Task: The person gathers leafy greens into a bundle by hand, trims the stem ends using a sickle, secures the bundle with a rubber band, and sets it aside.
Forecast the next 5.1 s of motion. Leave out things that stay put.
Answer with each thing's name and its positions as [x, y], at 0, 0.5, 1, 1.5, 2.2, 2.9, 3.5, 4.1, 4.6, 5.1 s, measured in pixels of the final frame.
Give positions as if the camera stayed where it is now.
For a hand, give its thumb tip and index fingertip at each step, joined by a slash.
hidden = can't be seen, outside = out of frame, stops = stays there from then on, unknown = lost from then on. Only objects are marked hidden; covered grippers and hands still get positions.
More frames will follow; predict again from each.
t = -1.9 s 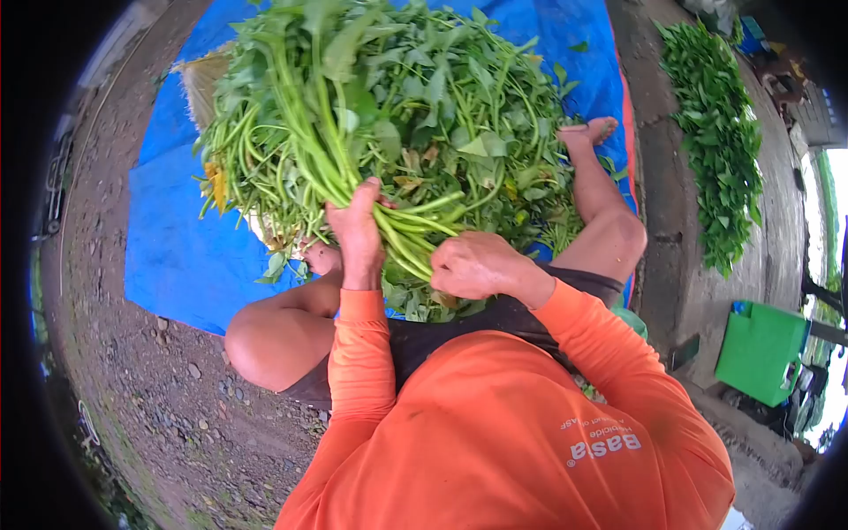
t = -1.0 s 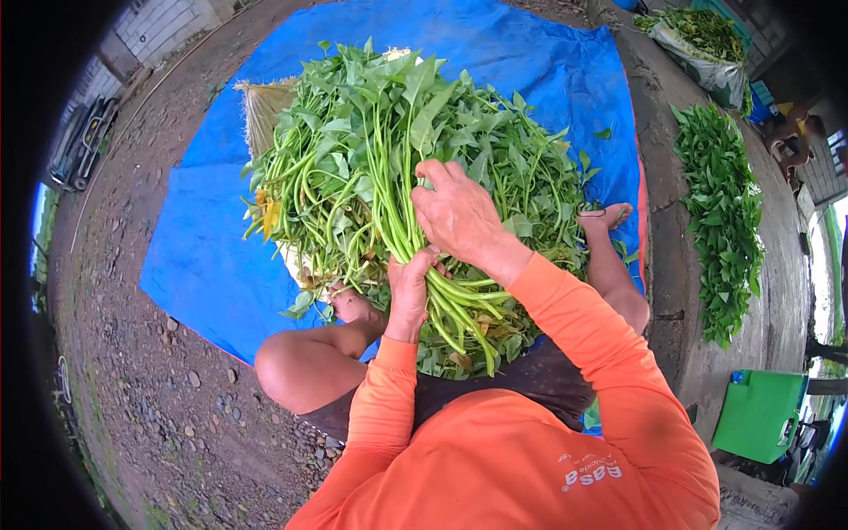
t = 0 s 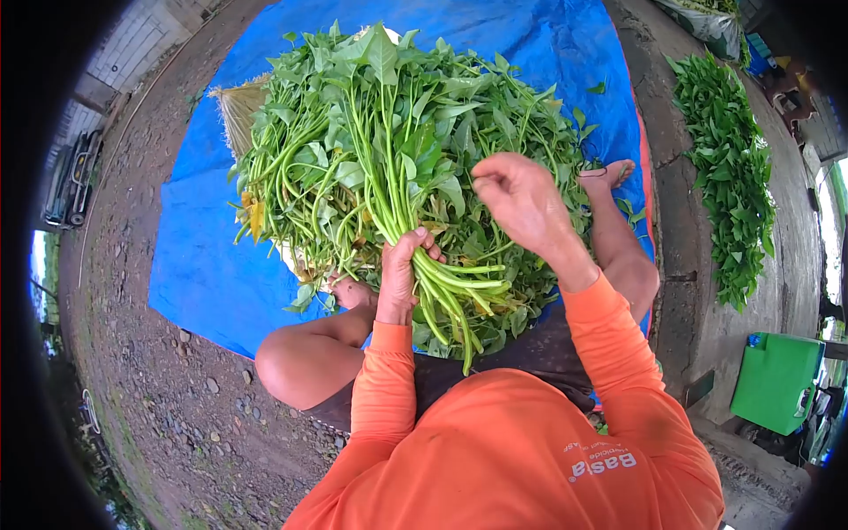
bundle of leafy greens: [391, 192] [396, 192] [406, 197] [399, 195] [371, 189] [356, 188] [371, 190] [393, 196] [412, 206] [385, 193]
leafy green stem: hidden hidden hidden hidden [521, 202] [580, 179] [566, 160] [453, 135] hidden hidden
left hand: [419, 229]/[423, 233] [427, 235]/[431, 227] [431, 234]/[437, 229] [418, 227]/[428, 229] [400, 223]/[395, 219] [388, 221]/[386, 224] [402, 223]/[395, 220] [425, 221]/[415, 217] [439, 233]/[438, 236] [414, 230]/[416, 237]
right hand: [484, 183]/[482, 174] [415, 206]/[416, 205] [425, 196]/[426, 197] [463, 228]/[459, 233] [519, 216]/[524, 218] [568, 217]/[577, 188] [571, 201]/[561, 187] [483, 200]/[475, 183] [450, 261]/[444, 253] [564, 132]/[558, 135]

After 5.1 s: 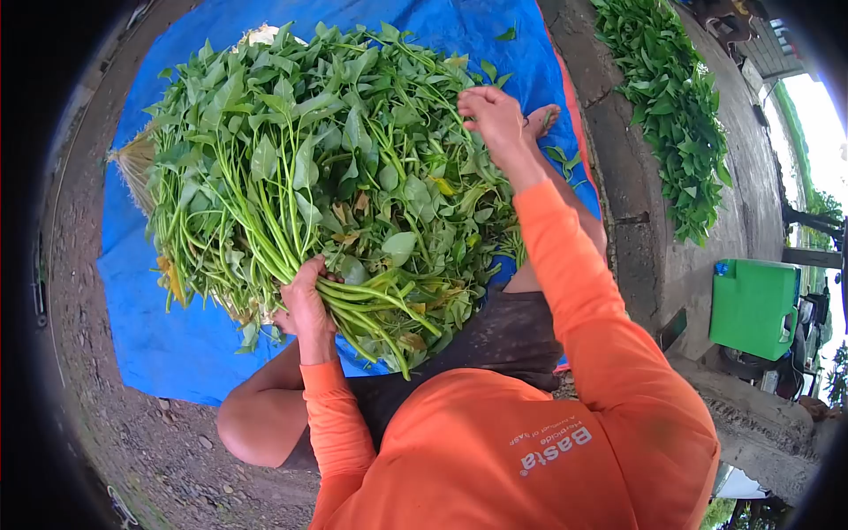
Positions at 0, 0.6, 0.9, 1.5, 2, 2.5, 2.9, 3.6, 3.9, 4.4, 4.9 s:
bundle of leafy greens: [276, 228] [288, 212] [279, 224] [274, 222] [268, 237] [282, 209] [272, 225] [270, 247] [286, 243] [303, 243] [251, 246]
curved leafy green stem: [444, 99] [449, 94] [457, 117] [457, 117] [457, 117] [464, 104] [503, 57] [366, 161] [313, 238] hidden hidden
small yellow-green leaf: hidden hidden hidden hidden [540, 86] [588, 134] stops
left hand: [316, 258]/[321, 265] [325, 240]/[325, 247] [316, 251]/[319, 256] [309, 257]/[314, 265] [302, 265]/[307, 275] [309, 246]/[313, 257] [305, 258]/[311, 269] [308, 263]/[311, 268] [320, 255]/[325, 259] [336, 249]/[339, 246] [292, 255]/[289, 248]
right hand: [463, 97]/[458, 102] [474, 114]/[477, 118] [487, 129]/[485, 131] [506, 130]/[515, 125] [583, 94]/[594, 88] [470, 132]/[478, 134] [515, 75]/[504, 73] [419, 172]/[407, 155] [361, 237]/[353, 220] [347, 275]/[346, 266] [379, 258]/[364, 237]

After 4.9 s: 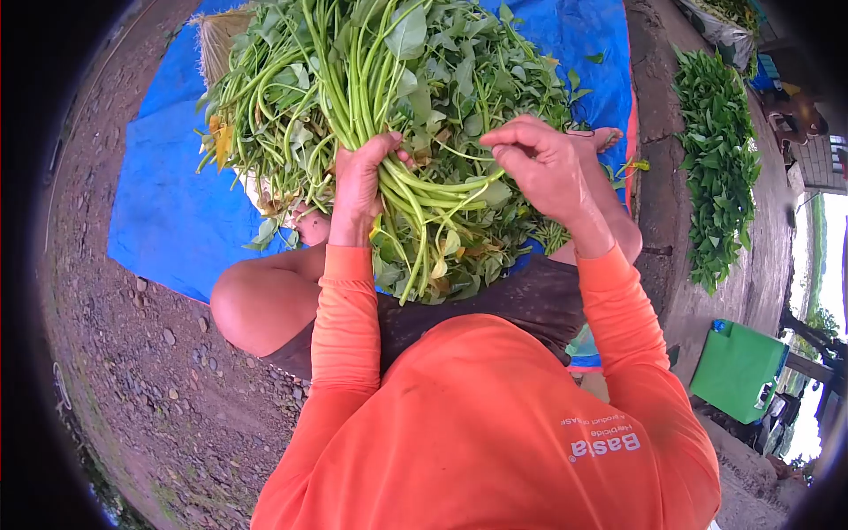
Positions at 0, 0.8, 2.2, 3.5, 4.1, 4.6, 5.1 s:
bundle of leafy greens: [358, 113] [320, 103] [313, 99] [303, 93] [334, 100] [382, 109] [399, 130]
thick leafy green stem: hidden hidden hidden [566, 27] [527, 53] [506, 35] [419, 119]
broad yellow leaf: hidden [429, 263] hidden [474, 221] stops
left hand: [396, 136]/[392, 131] [367, 126]/[360, 122] [343, 143]/[339, 135] [333, 125]/[339, 135] [365, 136]/[367, 141] [412, 139]/[408, 144] [437, 165]/[436, 160]
right hand: [493, 159]/[482, 140] [463, 271]/[472, 274] [427, 200]/[430, 197] [576, 44]/[558, 41] [533, 82]/[529, 72] [505, 79]/[516, 65] [421, 142]/[424, 142]

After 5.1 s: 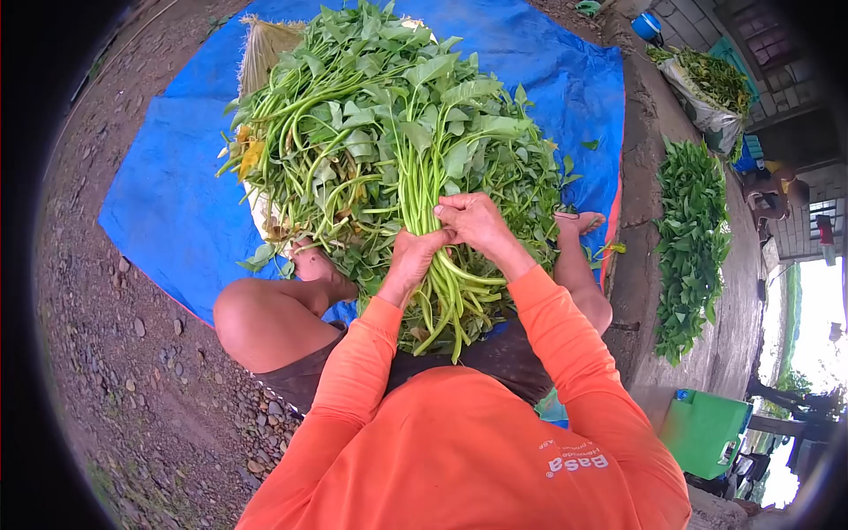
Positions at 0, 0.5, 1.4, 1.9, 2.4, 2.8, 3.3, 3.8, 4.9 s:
bundle of leafy greens: [421, 192] [425, 196] [435, 188] [435, 190] [434, 190] [363, 174] [258, 122] [252, 136] [311, 121]
broad yellow leaf: [466, 284] [466, 284] [466, 284] [466, 284] [466, 284] [466, 284] [466, 284] [466, 284] [550, 298]
clump of leaf scraps: hidden hidden hidden hidden hidden hidden [470, 263] [470, 263] [508, 309]
left hand: [449, 230]/[448, 225] [453, 231]/[448, 224] [454, 239]/[452, 226] [458, 228]/[447, 221] [465, 231]/[456, 221] [401, 206]/[407, 214] [300, 156]/[304, 163] [277, 163]/[282, 174] [340, 141]/[338, 154]
right hand: [439, 206]/[439, 207] [446, 176]/[457, 157] [443, 205]/[461, 199] [454, 203]/[461, 200] [449, 200]/[448, 197] [404, 267]/[434, 220] [462, 146]/[502, 149] [399, 310]/[394, 272] [482, 312]/[490, 286]

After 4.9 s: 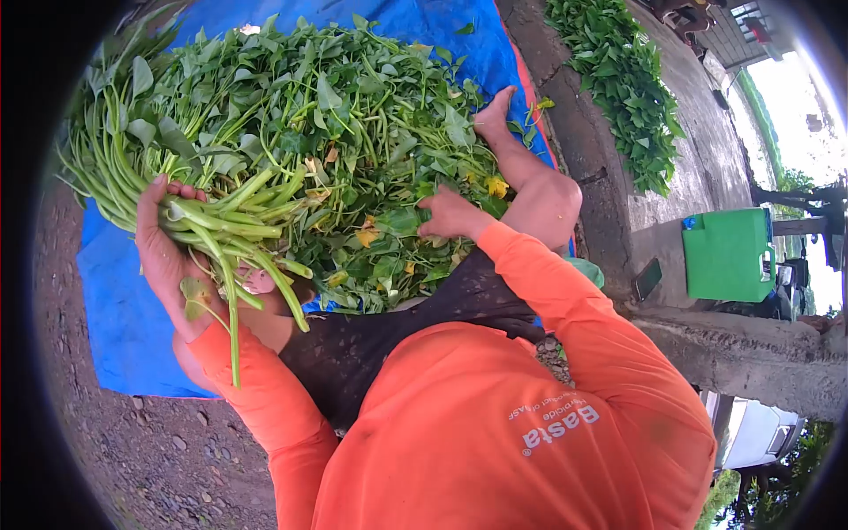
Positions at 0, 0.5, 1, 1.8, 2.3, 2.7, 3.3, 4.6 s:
bundle of leafy greens: [130, 183] [133, 180] [62, 284] [51, 278] [112, 189] [113, 221] [132, 199] [81, 188]
clump of leaf scraps: [444, 219] [481, 200] [494, 196] [548, 146] [521, 169] [510, 159] [527, 165] [533, 129]
left hand: [158, 178]/[165, 189] [155, 168]/[165, 179] [70, 299]/[81, 299] [57, 280]/[72, 275] [115, 152]/[122, 166] [115, 209]/[122, 218] [125, 170]/[135, 179] [102, 187]/[115, 192]
right hand: [424, 236]/[420, 207] [586, 147]/[586, 149] [437, 219]/[438, 223] [546, 173]/[551, 164] [507, 170]/[515, 148] [384, 291]/[352, 269] [538, 169]/[531, 161] [263, 119]/[339, 90]

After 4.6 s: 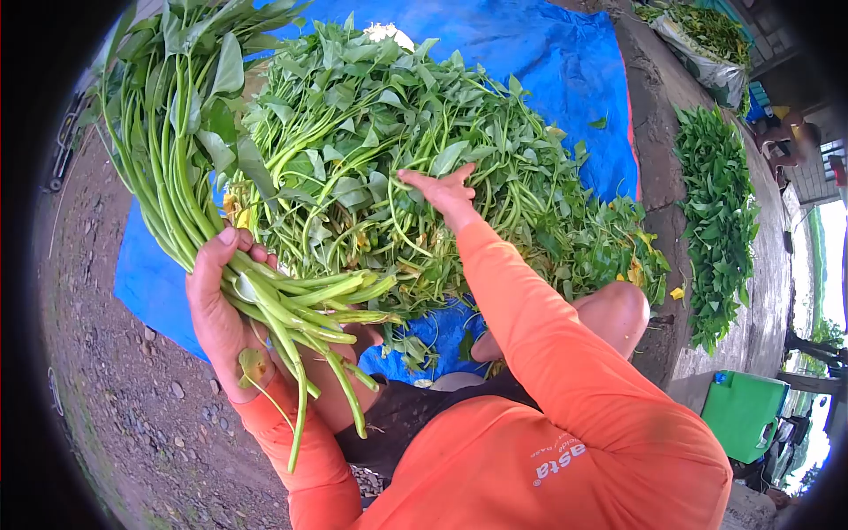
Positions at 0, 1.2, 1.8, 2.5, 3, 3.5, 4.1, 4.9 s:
bundle of leafy greens: [186, 212] [180, 220] [201, 190] [179, 238] [214, 213] [364, 221] [419, 246] [397, 251]
thin leafy green stem: hidden hidden hidden hidden [495, 247] [524, 249] [524, 237] [426, 266]
loose handful of leafy greens: [477, 166] [486, 177] [617, 109] [434, 192] stops
left hand: [221, 230]/[236, 235] [211, 224]/[226, 229] [243, 208]/[252, 214] [210, 239]/[224, 248] [250, 227]/[258, 239] [396, 255]/[396, 267] [446, 288]/[446, 295] [425, 280]/[420, 275]
right hand: [400, 177]/[477, 170] [469, 185]/[498, 176] [684, 120]/[674, 125] [503, 198]/[506, 185] [494, 239]/[496, 255] [532, 231]/[527, 232] [524, 221]/[520, 226] [439, 303]/[432, 286]

